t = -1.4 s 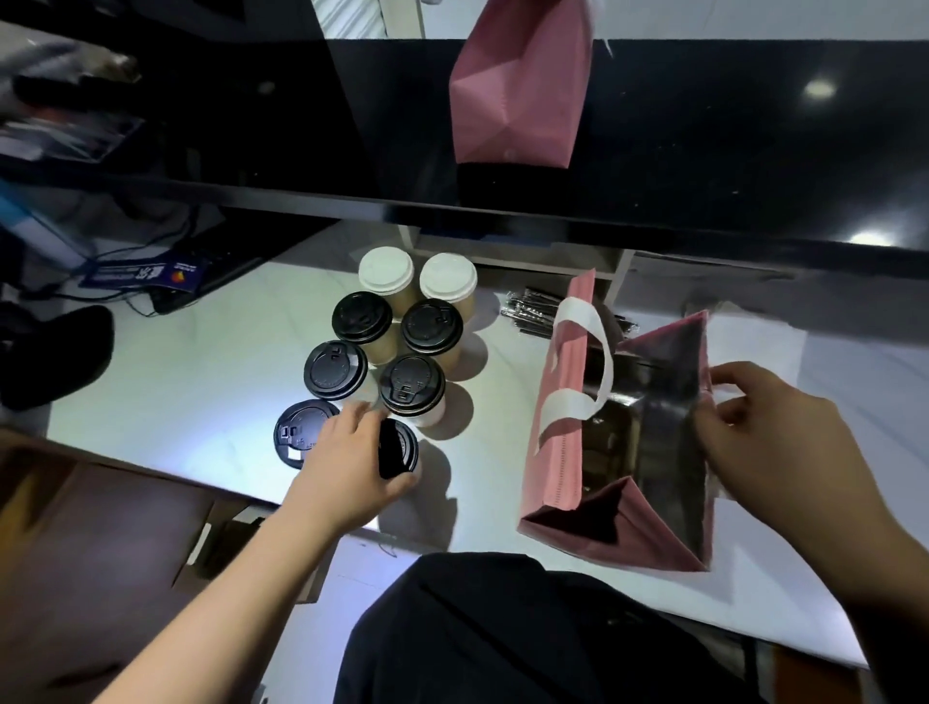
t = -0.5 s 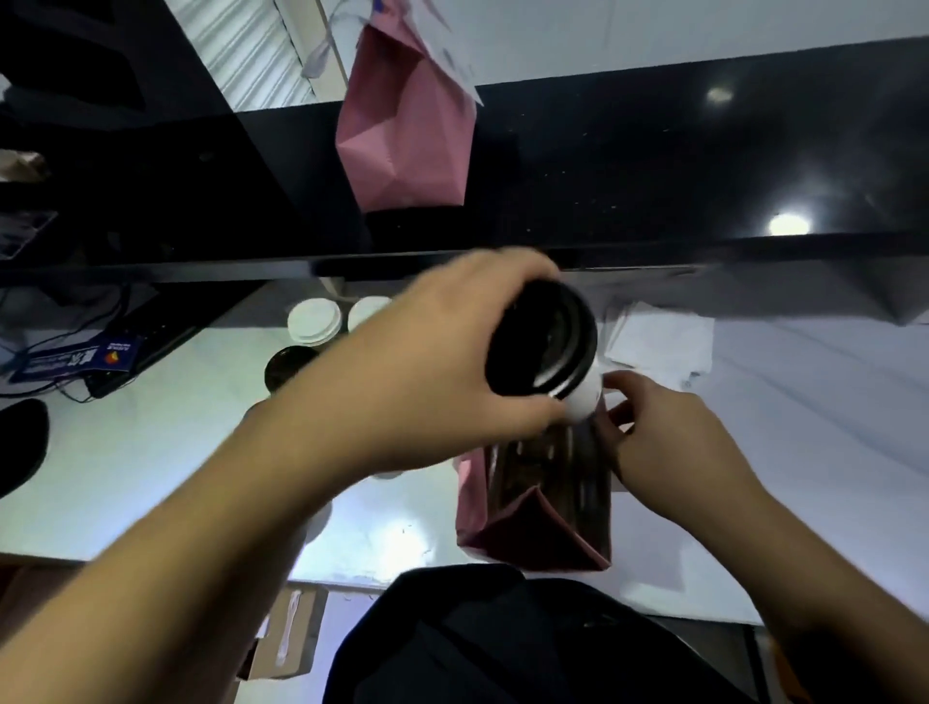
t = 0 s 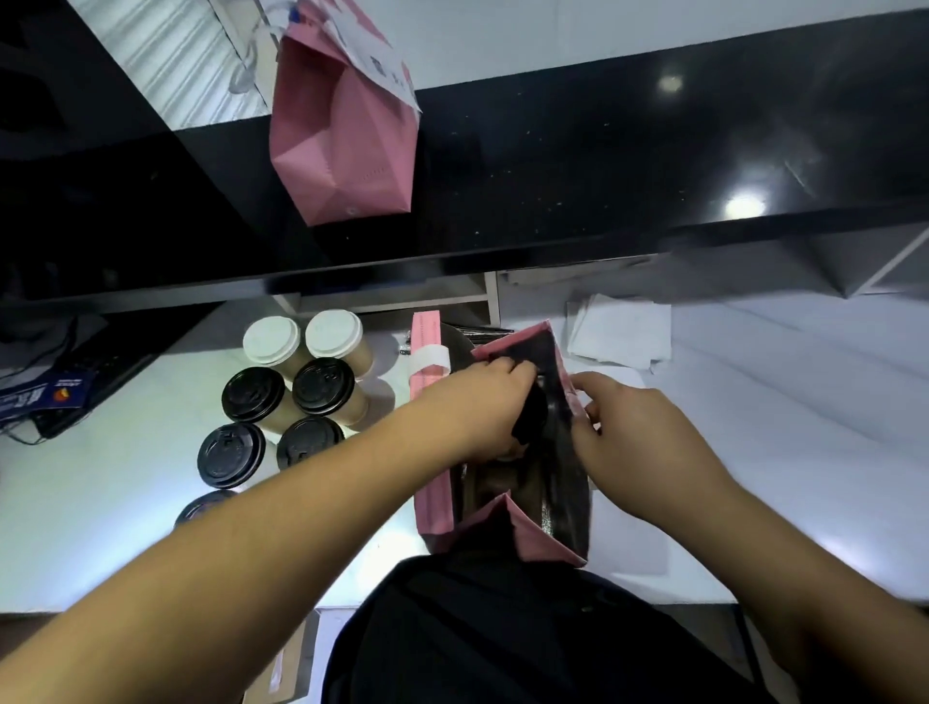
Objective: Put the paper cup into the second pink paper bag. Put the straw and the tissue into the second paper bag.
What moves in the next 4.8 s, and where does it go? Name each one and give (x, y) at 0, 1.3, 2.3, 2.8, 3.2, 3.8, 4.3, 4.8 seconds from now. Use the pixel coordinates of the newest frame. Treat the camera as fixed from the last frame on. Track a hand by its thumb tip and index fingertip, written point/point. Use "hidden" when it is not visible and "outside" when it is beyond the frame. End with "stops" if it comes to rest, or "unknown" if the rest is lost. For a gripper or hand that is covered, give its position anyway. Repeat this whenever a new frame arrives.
white paper cup with black lid: (206, 509) (206, 509) (193, 508) (436, 360) (515, 439) (523, 503) (517, 518) (515, 494)
left hand: (520, 446)/(527, 377) (312, 413)/(303, 394) (216, 534)/(169, 476) (452, 425)/(422, 269) (507, 469)/(527, 385) (484, 478)/(549, 447) (499, 496)/(554, 476) (530, 390)/(534, 381)
right hand: (579, 406)/(561, 387) (555, 394)/(545, 378) (540, 398)/(539, 376) (536, 401)/(531, 376) (562, 398)/(540, 387) (572, 412)/(547, 392) (564, 419)/(551, 388) (573, 393)/(565, 398)

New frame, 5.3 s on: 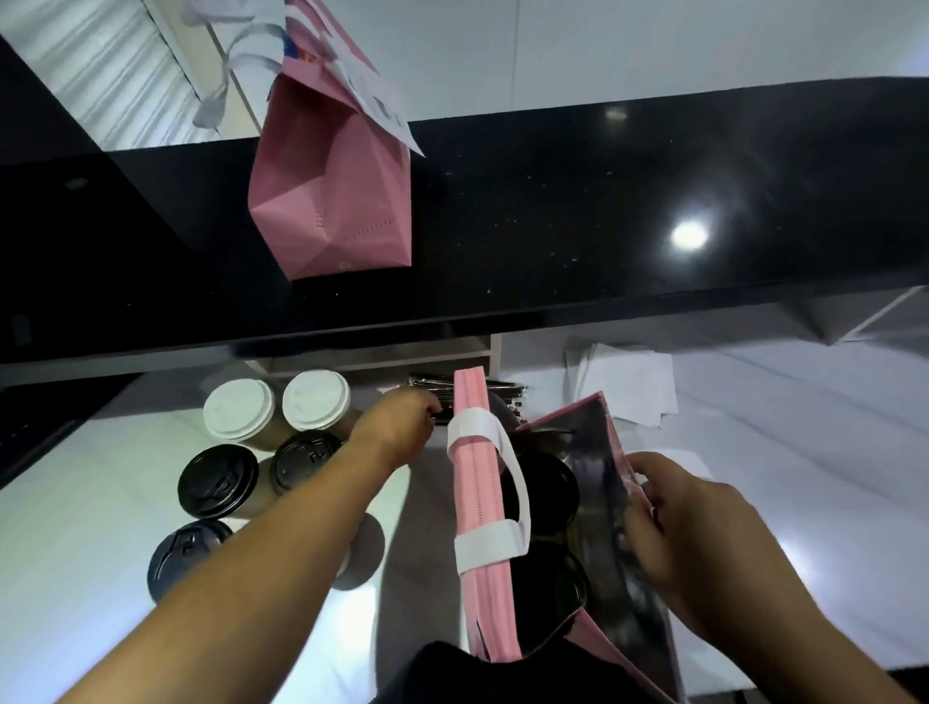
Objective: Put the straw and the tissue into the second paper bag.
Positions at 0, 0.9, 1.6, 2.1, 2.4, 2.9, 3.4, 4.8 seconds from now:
wrapped black straws: hidden hidden (440, 367) (478, 442) (547, 549) hidden hidden hidden
left hand: (427, 417)/(440, 411) (459, 411)/(459, 410) (421, 398)/(425, 399) (494, 453)/(499, 448) (590, 508)/(564, 513) (593, 498)/(581, 498) (481, 341)/(492, 356) unknown
right hand: (619, 495)/(608, 483) (615, 493)/(598, 476) (616, 483)/(600, 470) (621, 477)/(608, 475) (641, 476)/(633, 493) (653, 481)/(652, 504) (683, 475)/(679, 504) (725, 463)/(704, 452)

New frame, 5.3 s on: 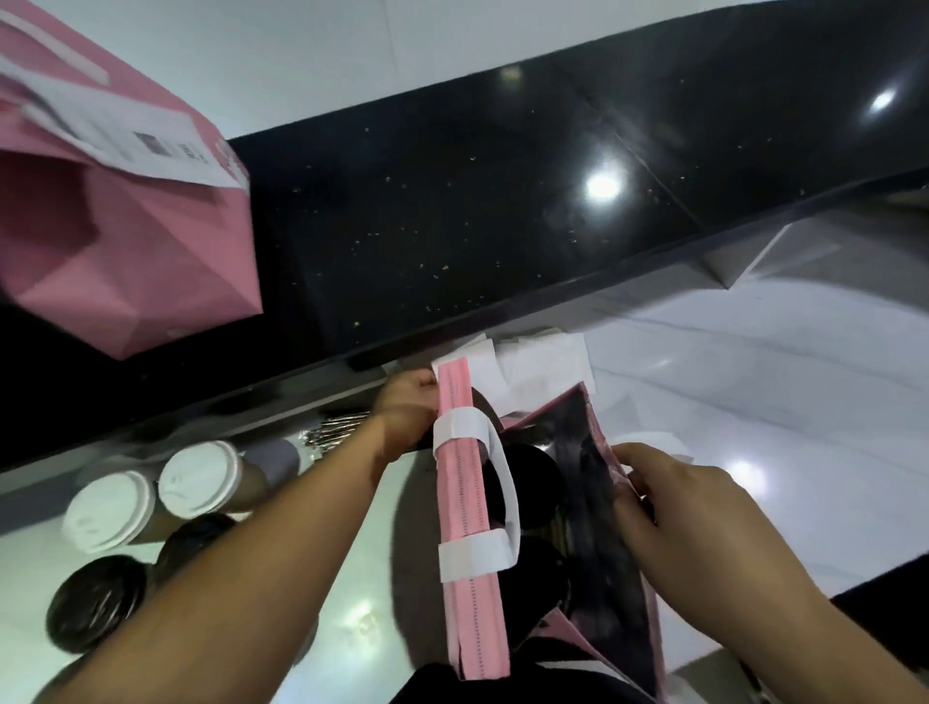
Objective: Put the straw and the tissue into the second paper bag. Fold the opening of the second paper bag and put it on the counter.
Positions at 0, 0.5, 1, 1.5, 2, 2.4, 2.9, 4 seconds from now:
pink bag with white handles: (540, 537) (540, 537) (540, 537) (540, 537) (515, 548) (510, 567) (444, 592) (442, 601)
white tissue: (473, 372) (362, 467) (585, 579) (549, 568) (541, 607) (541, 607) (541, 607) hidden
left hand: (454, 402)/(461, 404) (322, 472)/(354, 444) (508, 521)/(528, 541) (499, 486)/(509, 487) (519, 650)/(544, 632) (428, 691)/(444, 688) (308, 636)/(335, 636) (326, 651)/(291, 570)
right hand: (612, 478)/(596, 474) (603, 476)/(595, 483) (618, 488)/(611, 494) (615, 486)/(607, 488) (550, 430)/(533, 405) (556, 449)/(567, 473) (535, 540)/(543, 568) (503, 565)/(496, 471)

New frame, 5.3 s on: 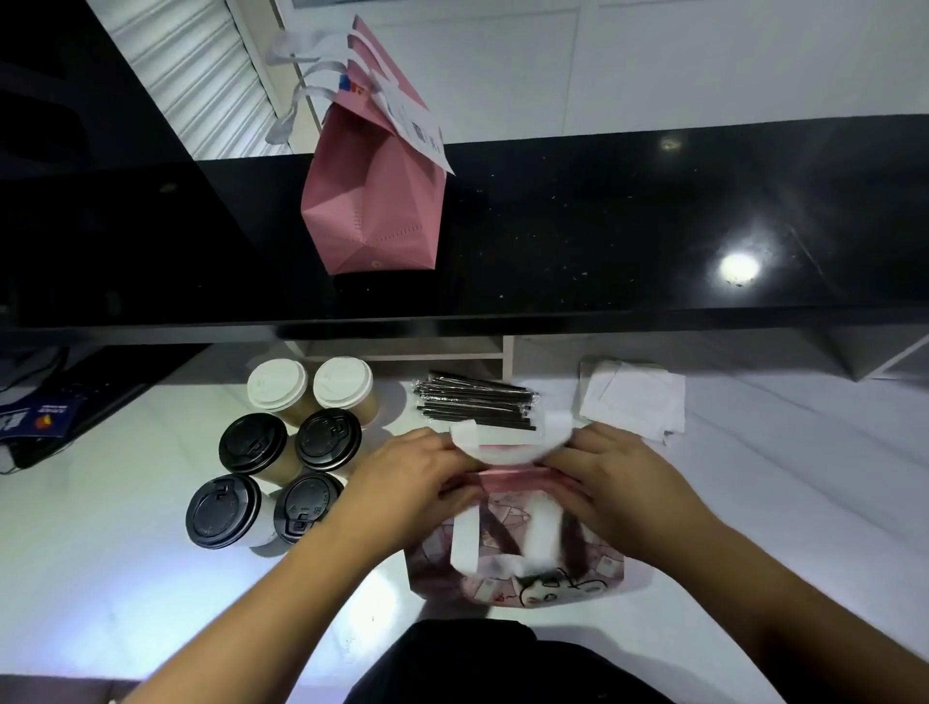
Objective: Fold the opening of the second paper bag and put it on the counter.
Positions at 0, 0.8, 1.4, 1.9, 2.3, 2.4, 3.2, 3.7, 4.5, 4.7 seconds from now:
pink bag with white handles: (512, 525) (514, 531) (520, 528) (531, 545) (639, 350) (644, 260) (513, 184) (512, 166) (504, 162) (504, 162)
left hand: (484, 494)/(481, 472) (457, 501)/(449, 490) (433, 517)/(455, 457) (458, 449)/(460, 463) (476, 322)/(466, 275) (508, 312)/(499, 232) (452, 180)/(458, 142) (453, 211)/(451, 151) (643, 435)/(633, 386) (866, 595)/(841, 506)
right hand: (546, 484)/(539, 466) (599, 506)/(588, 500) (601, 518)/(575, 454) (589, 479)/(599, 497) (716, 155)/(750, 195) (727, 20)/(774, 65) (515, 38)/(514, 50) (509, 45)/(542, 82) (704, 474)/(748, 433) outside

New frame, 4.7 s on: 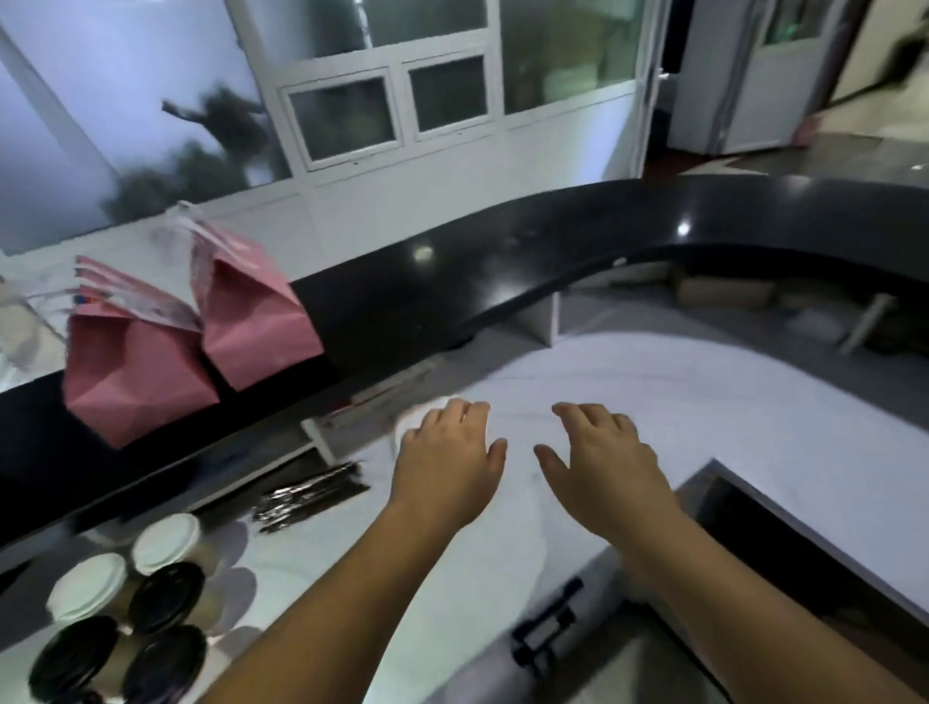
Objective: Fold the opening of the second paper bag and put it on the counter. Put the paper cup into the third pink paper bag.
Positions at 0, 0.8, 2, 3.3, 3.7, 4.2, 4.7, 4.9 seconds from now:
pink bag with white handles: hidden outside outside (910, 575) (637, 535) (467, 526) (351, 547) (328, 552)
left hand: (501, 432)/(483, 400) outside outside (781, 501)/(801, 534) (541, 508)/(561, 533) (377, 522)/(398, 542) (248, 550)/(266, 557) (237, 550)/(249, 544)
right hand: (538, 442)/(557, 408) outside outside outside (657, 463)/(657, 471) (484, 454)/(489, 466) (383, 476)/(402, 491) (364, 482)/(382, 497)

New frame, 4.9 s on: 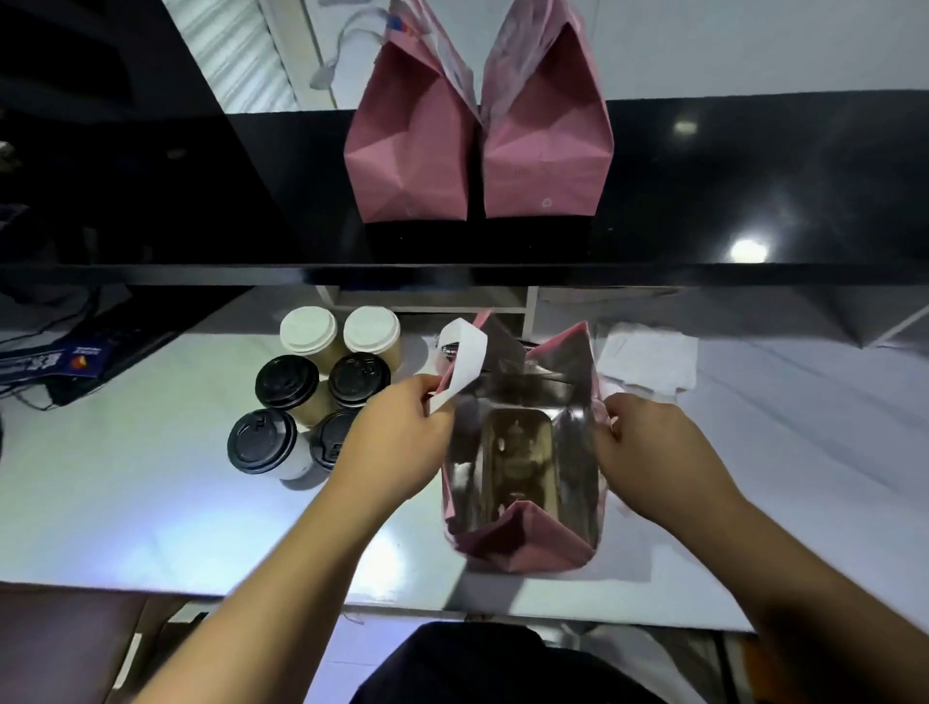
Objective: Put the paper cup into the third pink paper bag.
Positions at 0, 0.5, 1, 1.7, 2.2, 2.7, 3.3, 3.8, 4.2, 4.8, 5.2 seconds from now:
white paper cup with black lid: (335, 438) (335, 438) (355, 440) (458, 297) (559, 407) (539, 424) (570, 419) (521, 407) (521, 407) (521, 407) hidden
white paper cup with black lid: (269, 444) (269, 444) (269, 444) (269, 444) (269, 444) (269, 444) (269, 444) (283, 438) (277, 441) (304, 350) (542, 411)
left hand: (445, 400)/(452, 395) (465, 413)/(451, 371) (374, 459)/(345, 414) (486, 371)/(468, 215) (560, 436)/(577, 368) (528, 443)/(546, 381) (560, 427)/(571, 394) (306, 422)/(281, 387) (289, 465)/(258, 427) (326, 378)/(259, 283) (551, 451)/(567, 341)
right hand: (592, 405)/(603, 434) (575, 414)/(580, 421) (577, 414)/(578, 425) (572, 413)/(571, 411) (605, 425)/(599, 433) (605, 424)/(601, 435) (599, 420)/(596, 436) (590, 418)/(592, 436) (586, 419)/(593, 442) (587, 418)/(592, 435) (602, 426)/(610, 448)

